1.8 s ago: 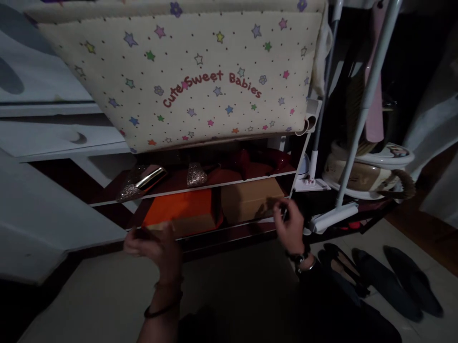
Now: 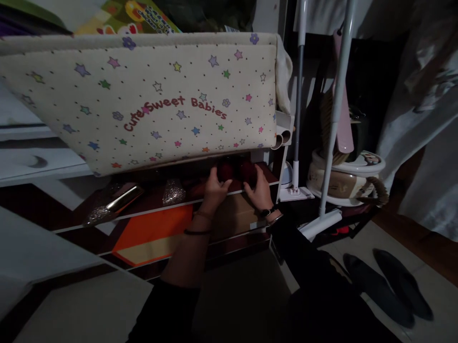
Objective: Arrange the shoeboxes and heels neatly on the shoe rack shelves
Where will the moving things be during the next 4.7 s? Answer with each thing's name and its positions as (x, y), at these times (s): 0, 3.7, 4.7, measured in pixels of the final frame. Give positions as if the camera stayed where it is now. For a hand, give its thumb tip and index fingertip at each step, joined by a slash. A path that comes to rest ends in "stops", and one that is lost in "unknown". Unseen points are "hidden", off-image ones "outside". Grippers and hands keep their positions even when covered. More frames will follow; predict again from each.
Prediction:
silver glitter high heel: (113, 204) hidden (152, 188)
silver glitter high heel: (173, 191) (182, 183) (181, 183)
right hand: (245, 182)/(254, 164) (183, 198)/(190, 173) (185, 200)/(191, 172)

